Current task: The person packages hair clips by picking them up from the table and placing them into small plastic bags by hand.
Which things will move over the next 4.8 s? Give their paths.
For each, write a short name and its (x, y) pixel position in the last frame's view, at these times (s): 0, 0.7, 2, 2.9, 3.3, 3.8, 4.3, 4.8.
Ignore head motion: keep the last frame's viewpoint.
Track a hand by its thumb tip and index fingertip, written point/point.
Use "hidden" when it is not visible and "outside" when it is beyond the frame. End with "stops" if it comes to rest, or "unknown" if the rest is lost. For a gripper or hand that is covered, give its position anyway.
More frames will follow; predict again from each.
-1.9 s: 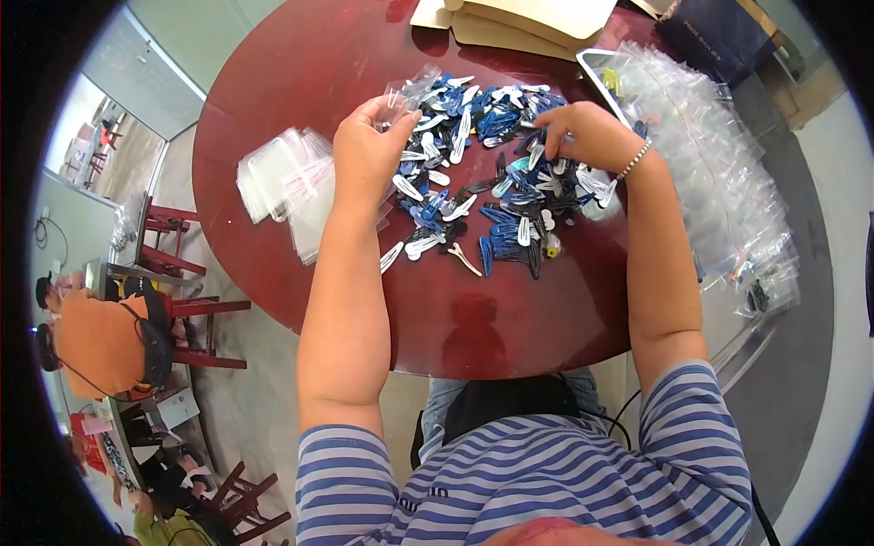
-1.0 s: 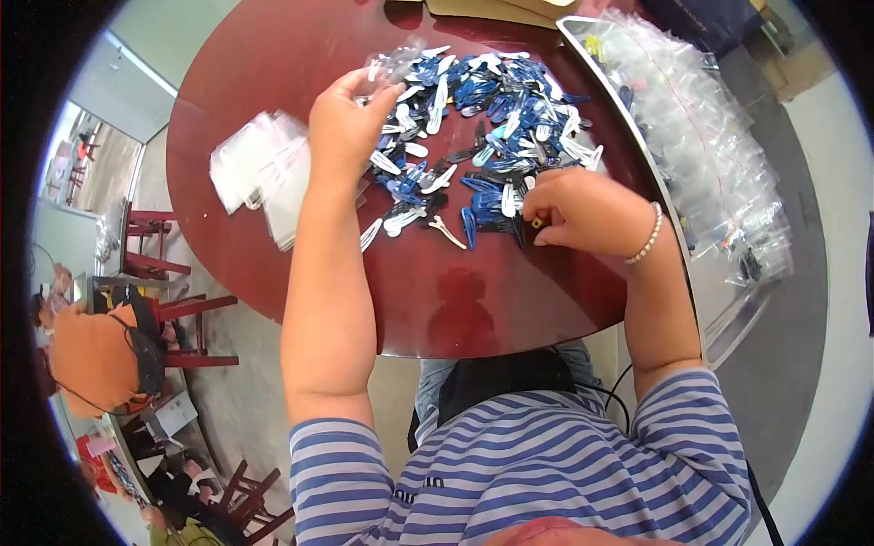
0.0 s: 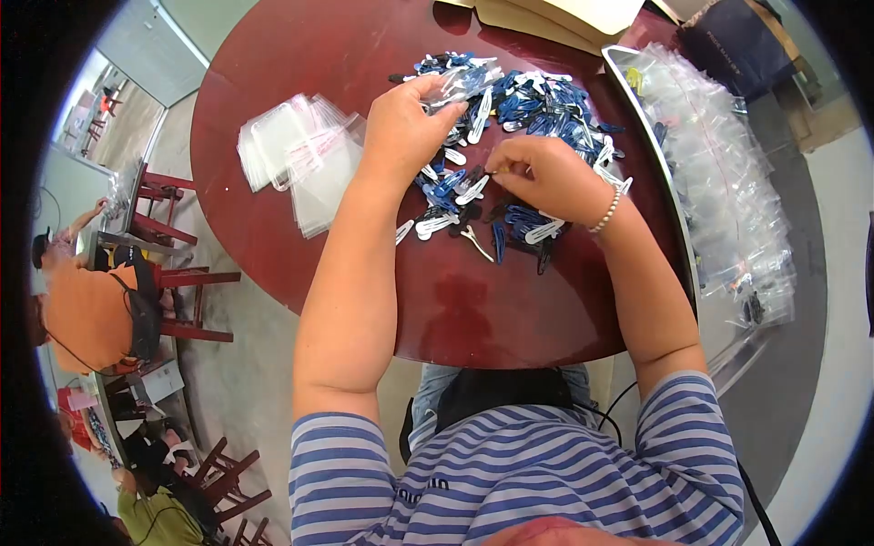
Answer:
small clear plastic bag: (462, 85) (466, 86) (438, 69) (461, 81) (464, 84) (468, 87) (482, 111) (508, 122)
small yellow hair clip: hidden hidden (406, 100) (421, 109) (425, 110) stops
left hand: (461, 106)/(445, 83) (464, 110)/(450, 86) (445, 88)/(430, 75) (461, 103)/(445, 85) (464, 108)/(449, 87) (466, 109)/(449, 90) (483, 131)/(474, 99) (497, 142)/(491, 108)
right hand: (506, 184)/(501, 179) (492, 175)/(490, 169) (513, 116)/(504, 97) (534, 87)/(529, 84) (529, 90)/(531, 88) (508, 101)/(520, 98) (506, 97)/(504, 82) (560, 42)/(537, 37)

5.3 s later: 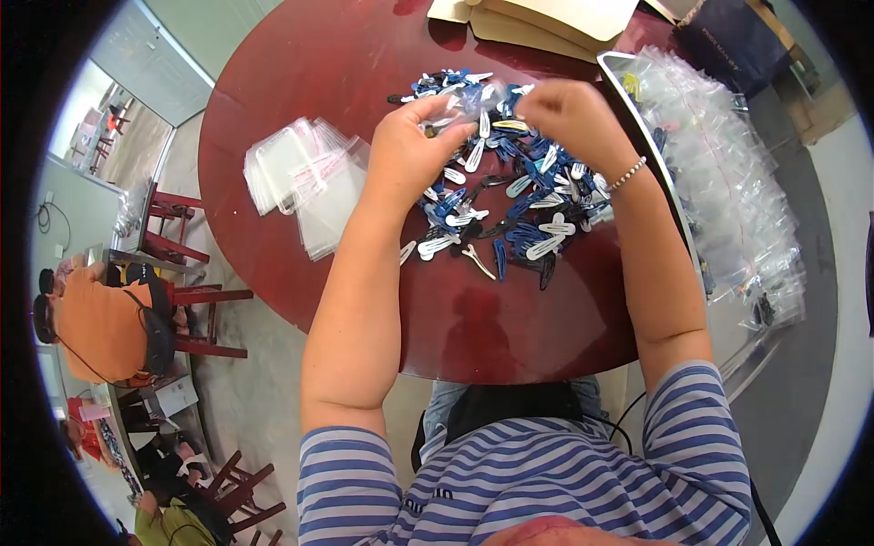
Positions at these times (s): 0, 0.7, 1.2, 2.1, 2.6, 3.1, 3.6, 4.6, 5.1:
small clear plastic bag: (462, 108) (463, 109) (486, 131) (627, 139) (774, 270) (781, 298) hidden hidden hidden
small clear plastic bag: hidden hidden hidden hidden hidden hidden hidden (383, 193) (423, 95)
small yellow hair clip: (430, 131) hidden hidden hidden (756, 292) (763, 313) hidden hidden hidden
left hand: (472, 129)/(457, 105) (469, 134)/(449, 111) (484, 153)/(470, 125) (506, 136)/(524, 139) (511, 145)/(523, 139) (504, 141)/(519, 134) (438, 95)/(455, 97) (311, 85)/(326, 84) (385, 81)/(401, 100)
right hand: (520, 112)/(527, 116) (510, 144)/(515, 141) (506, 103)/(499, 95) (653, 139)/(649, 138) (799, 264)/(794, 262) (793, 303)/(790, 300) (802, 228)/(808, 212) (417, 183)/(426, 178) (459, 129)/(466, 126)

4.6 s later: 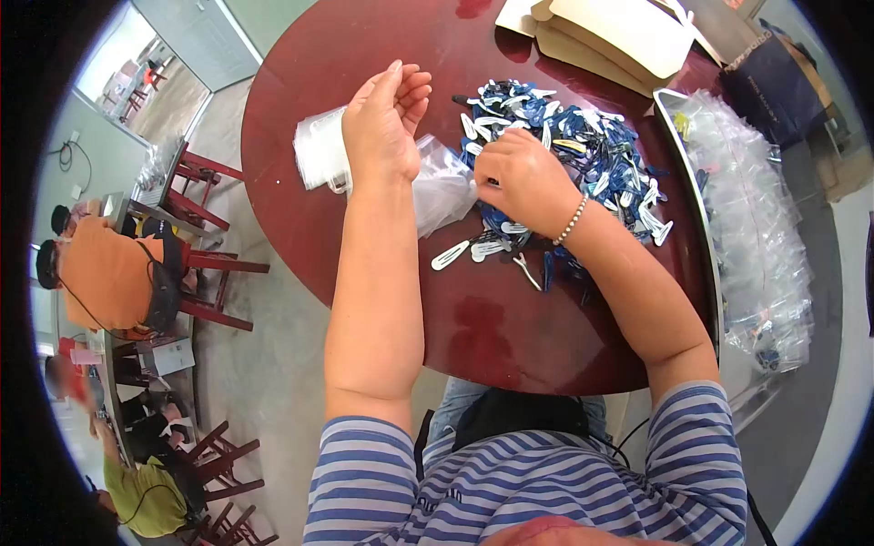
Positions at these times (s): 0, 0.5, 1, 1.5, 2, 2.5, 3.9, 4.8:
small clear plastic bag: (445, 188) (505, 101) (511, 112) (541, 120) (556, 119) (534, 105) (448, 70) (438, 62)
left hand: (394, 66)/(408, 69) (468, 79)/(476, 101) (513, 121)/(517, 123) (541, 148)/(546, 150) (550, 180)/(556, 160) (537, 153)/(536, 140) (480, 89)/(469, 89) (465, 82)/(460, 84)
right hand: (481, 185)/(491, 182) (532, 141)/(541, 139) (537, 121)/(542, 90) (543, 137)/(544, 124) (543, 164)/(546, 156) (590, 89)/(586, 82) (586, 137)/(578, 126) (470, 128)/(465, 116)

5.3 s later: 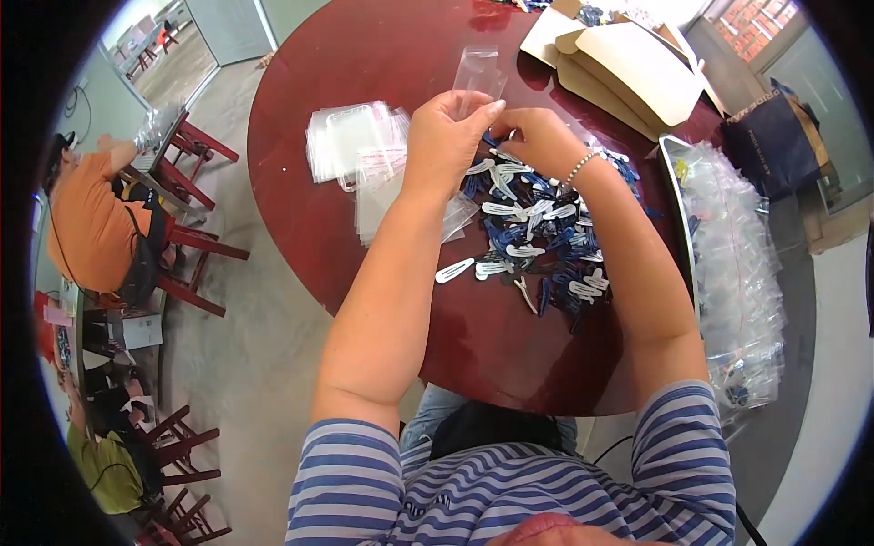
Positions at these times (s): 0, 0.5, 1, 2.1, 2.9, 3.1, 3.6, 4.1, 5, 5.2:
small clear plastic bag: (478, 79) (480, 82) (510, 107) (521, 113) (520, 107) (524, 107) (557, 147) (574, 151) (565, 151) (517, 117)
black hair clip: hidden (492, 154) (556, 89) (497, 148) (496, 146) hidden hidden hidden hidden hidden
left hand: (501, 104)/(493, 107) (501, 109)/(494, 107) (528, 138)/(516, 129) (513, 116)/(514, 126) (513, 116)/(512, 121) (514, 117)/(515, 125) (543, 146)/(552, 163) (560, 162)/(569, 172) (562, 201)/(566, 188) (532, 143)/(529, 140)
right hand: (503, 148)/(496, 137) (497, 163)/(490, 151) (553, 102)/(550, 86) (515, 239)/(508, 227) (509, 203)/(508, 196) (490, 214)/(484, 207) (585, 138)/(591, 129) (587, 159)/(588, 147) (584, 176)/(587, 155) (583, 200)/(575, 182)

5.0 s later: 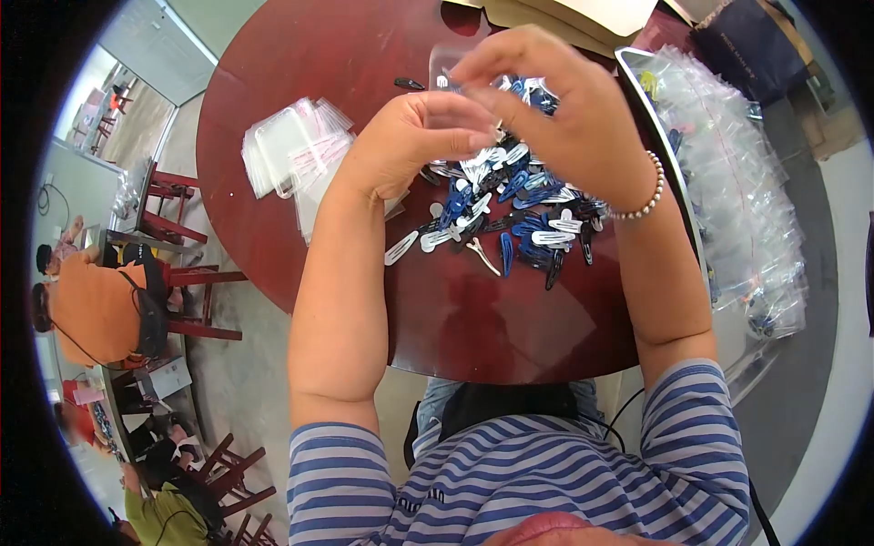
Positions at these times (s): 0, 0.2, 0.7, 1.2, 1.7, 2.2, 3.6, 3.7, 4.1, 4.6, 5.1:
small clear plastic bag: (460, 87) (419, 69) (424, 71) (473, 87) (437, 65) (348, 58) (455, 68) (462, 72) (456, 73) (466, 79) (461, 72)
white snap hair clip: hidden hidden hidden (504, 52) (452, 106) (380, 83) hidden hidden hidden hidden hidden
small black claw clip: hidden hidden hidden hidden hidden hidden hidden hidden (456, 59) (483, 38) hidden
left hand: (485, 145)/(490, 129) (442, 91)/(443, 89) (451, 95)/(447, 92) (484, 121)/(477, 110) (459, 92)/(461, 88) (366, 65)/(373, 62) (470, 102)/(462, 95) (480, 107)/(473, 101) (471, 96)/(472, 94) (481, 102)/(481, 105) (462, 95)/(480, 94)
right hand: (478, 108)/(471, 83) (521, 137)/(506, 119) (500, 145)/(492, 137) (507, 71)/(512, 53) (541, 78)/(543, 67) (495, 160)/(464, 132) (481, 42)/(478, 29) (471, 62)/(465, 49) (473, 60)/(475, 51) (474, 58)/(483, 41) (474, 79)/(458, 33)

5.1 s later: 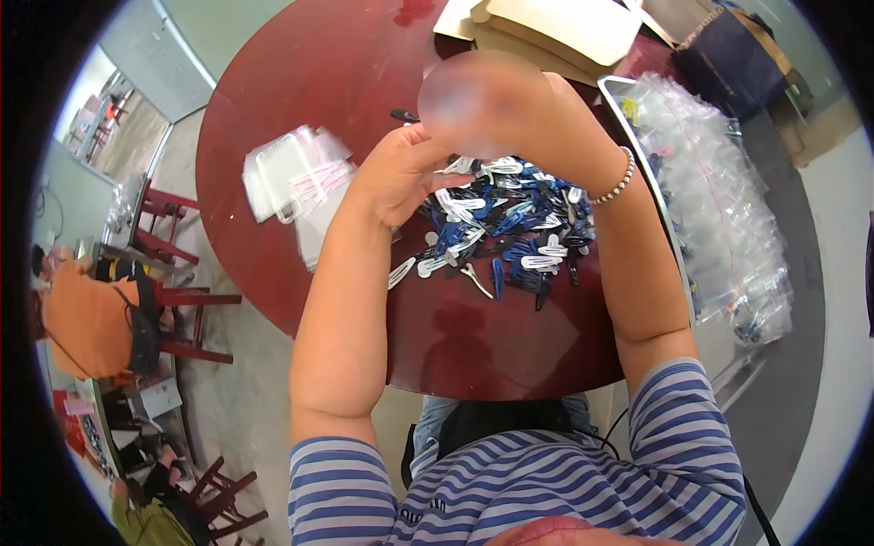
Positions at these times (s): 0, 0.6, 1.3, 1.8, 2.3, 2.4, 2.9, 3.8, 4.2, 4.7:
small clear plastic bag: (457, 109) (754, 277) (762, 324) hidden hidden hidden hidden hidden hidden hidden
small clear plastic bag: hidden hidden hidden hidden (365, 218) (367, 216) (420, 121) (426, 121) (441, 132) (459, 137)
left hand: (459, 130)/(474, 128) (465, 133)/(475, 131) (466, 139)/(475, 136) (304, 90)/(321, 88) (341, 90)/(355, 93) (343, 90)/(356, 94) (353, 89)/(361, 114) (442, 137)/(445, 139) (449, 145)/(450, 143) (460, 151)/(461, 148)
right hand: (470, 117)/(457, 72) (767, 225)/(771, 218) (774, 318)/(778, 318) (510, 231)/(504, 214) (397, 232)/(399, 230) (396, 231)/(397, 227) (463, 129)/(474, 130) (453, 123)/(446, 100) (459, 116)/(455, 81) (478, 131)/(485, 123)

